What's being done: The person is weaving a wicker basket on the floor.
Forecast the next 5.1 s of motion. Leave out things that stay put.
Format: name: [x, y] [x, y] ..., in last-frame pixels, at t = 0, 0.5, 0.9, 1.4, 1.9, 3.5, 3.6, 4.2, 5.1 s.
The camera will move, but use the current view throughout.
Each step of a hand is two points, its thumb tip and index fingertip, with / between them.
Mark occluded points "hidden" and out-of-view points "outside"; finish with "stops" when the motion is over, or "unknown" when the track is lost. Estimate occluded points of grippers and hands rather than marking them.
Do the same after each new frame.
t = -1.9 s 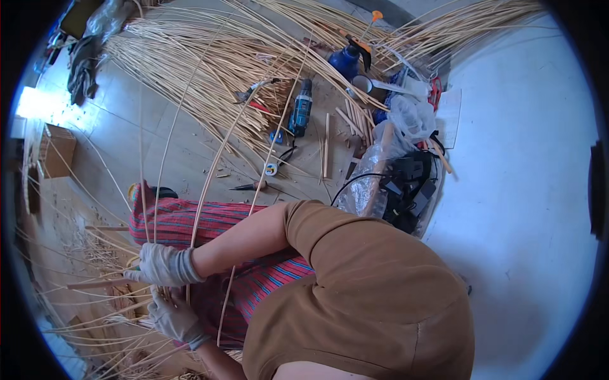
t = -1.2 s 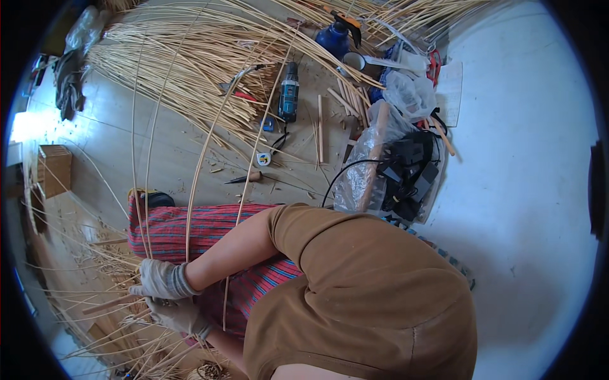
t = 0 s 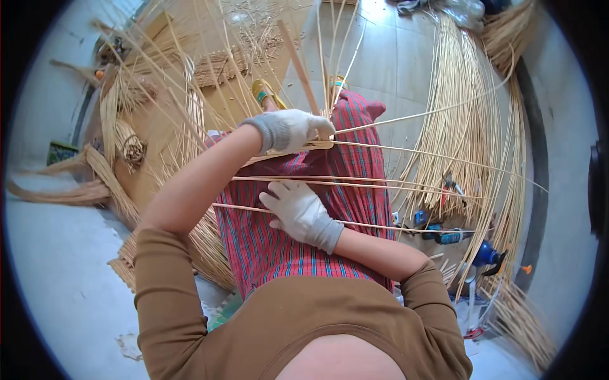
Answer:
unfinished wicker basket: [281, 147] [282, 151] [281, 153] [265, 142] [267, 141] [265, 136] [265, 136] [269, 127] [268, 126]
long wicker strand: [352, 223] [382, 172] [417, 168] [409, 128] [423, 132] [424, 109] [426, 112] [427, 121] [455, 111]
left hand: [307, 140]/[329, 133] [310, 141]/[335, 132] [317, 139]/[337, 135] [339, 149]/[337, 133] [325, 150]/[322, 130] [326, 109]/[322, 119] [326, 111]/[322, 122] [326, 140]/[321, 124] [326, 141]/[313, 127]
right hand: [275, 220]/[266, 197] [359, 179]/[352, 168] [402, 175]/[401, 168] [377, 134]/[373, 129] [337, 151]/[329, 127] [338, 132]/[333, 123] [339, 132]/[334, 124] [338, 136]/[333, 128] [350, 134]/[343, 119]

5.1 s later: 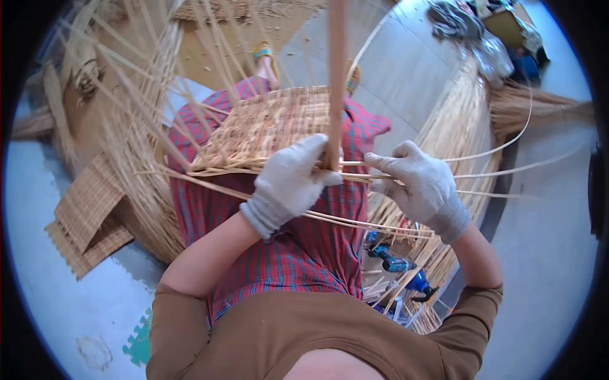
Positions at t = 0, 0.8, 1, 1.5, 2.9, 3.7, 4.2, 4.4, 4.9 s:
unfinished wicker basket: [271, 128] [284, 121] [283, 123] [278, 125] [309, 154] [296, 147] [302, 152] [292, 149] [311, 153]
long wicker strand: [457, 177] [456, 149] [448, 146] [367, 58] hidden hidden hidden hidden hidden
left hand: [338, 178]/[330, 156] [334, 174]/[334, 152] [333, 170]/[333, 150] [333, 169]/[331, 144] [252, 171]/[251, 160] [255, 160]/[251, 150] [258, 156]/[252, 148] [260, 158]/[249, 152] [263, 158]/[247, 157]
right hand: [372, 187]/[368, 161] [374, 165]/[376, 158] [368, 148]/[374, 146] [332, 132]/[330, 92] [343, 183]/[347, 175] [314, 186]/[335, 152] [451, 144]/[536, 170] [358, 134]/[381, 104] [234, 77]/[222, 88]

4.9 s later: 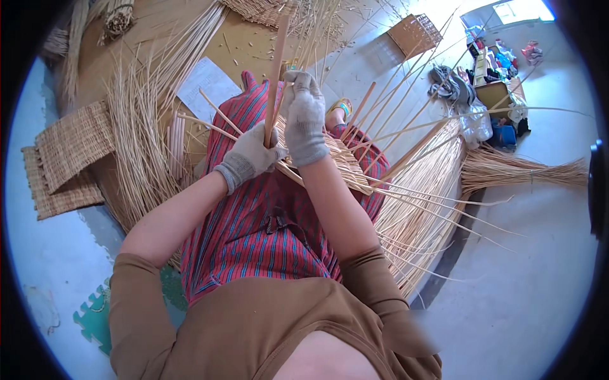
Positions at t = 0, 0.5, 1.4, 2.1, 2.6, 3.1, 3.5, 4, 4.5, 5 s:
unfinished wicker basket: [328, 157] [315, 148] [316, 151] [300, 143] [309, 147] [308, 146] [313, 149] [312, 146] [309, 143] [301, 138]
left hand: [286, 150]/[272, 145] [295, 146]/[271, 143] [291, 143]/[268, 141] [284, 142]/[264, 131] [297, 161]/[308, 142] [295, 165]/[304, 152] [290, 162]/[301, 151] [290, 157]/[298, 154] [295, 164]/[305, 149] [312, 165]/[333, 147]
right hand: [300, 74]/[286, 78] [347, 161]/[353, 158] [381, 154]/[400, 146] [285, 81]/[292, 76] [285, 86]/[295, 83] [371, 202]/[360, 188] [384, 194]/[388, 183] [385, 195]/[387, 193] [320, 89]/[315, 71] [331, 138]/[340, 124]

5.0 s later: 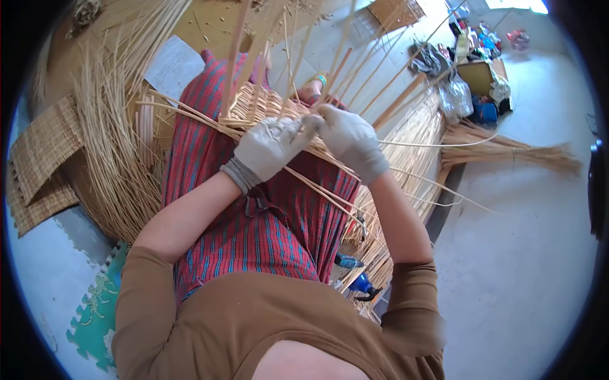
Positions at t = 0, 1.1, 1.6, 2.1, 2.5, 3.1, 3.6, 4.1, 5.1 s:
unfinished wicker basket: [276, 112] [289, 119] [281, 117] [278, 119] [279, 117] [269, 110] [257, 108] [273, 112] [268, 112]
left hand: [289, 141]/[311, 121] [289, 142]/[295, 137] [306, 151]/[320, 132] [310, 154]/[314, 150] [313, 153]/[321, 129] [295, 117]/[297, 110] [329, 107]/[320, 96] [330, 115]/[319, 122] [324, 135]/[314, 119]
right hand: [309, 110]/[318, 95] [393, 152]/[432, 156] [334, 41]/[326, 36] [332, 58]/[328, 57] [369, 108]/[397, 84] [317, 83]/[328, 77] [325, 137]/[337, 129] [336, 139]/[328, 136] [320, 115]/[342, 62]

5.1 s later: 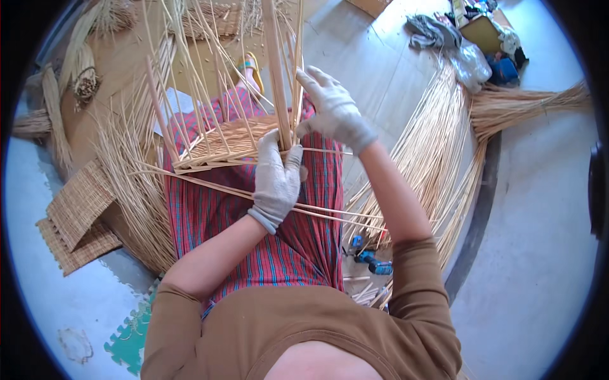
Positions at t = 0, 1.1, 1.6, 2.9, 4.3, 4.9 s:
unfinished wicker basket: [238, 142] [271, 145] [285, 149] [266, 146] [263, 143] [252, 147]
left hand: [300, 149]/[287, 135] [223, 158]/[219, 150] [228, 156]/[226, 152] [244, 158]/[221, 162] [243, 158]/[217, 156] [243, 159]/[219, 156]
right hand: [299, 127]/[301, 67] [282, 189]/[288, 170] [204, 117]/[195, 82] [296, 182]/[300, 176] [289, 151]/[293, 137] [246, 130]/[243, 140]

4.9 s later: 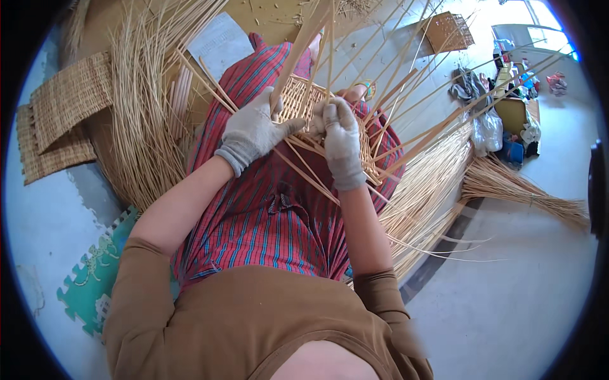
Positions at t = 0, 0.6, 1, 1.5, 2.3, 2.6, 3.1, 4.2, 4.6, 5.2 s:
unfinished wicker basket: [319, 119] [315, 117] [315, 113] [322, 122] [309, 110] [317, 116] [315, 113] [325, 115] [326, 107] [316, 108]
left hand: [305, 126]/[274, 109] [281, 123]/[274, 87] [305, 144]/[315, 136] [299, 135]/[317, 129] [327, 151]/[337, 142] [320, 145]/[330, 144] [326, 163]/[343, 146] [338, 148]/[362, 141] [356, 138]/[376, 124] [385, 137]/[375, 136]
right hand: [328, 102]/[319, 109] [327, 84]/[318, 85] [332, 95]/[333, 88] [376, 99]/[391, 68] [350, 108]/[356, 95] [404, 143]/[434, 120] [371, 66]/[365, 69] [396, 96]/[433, 71] [374, 152]/[392, 143] [366, 157]/[377, 154]

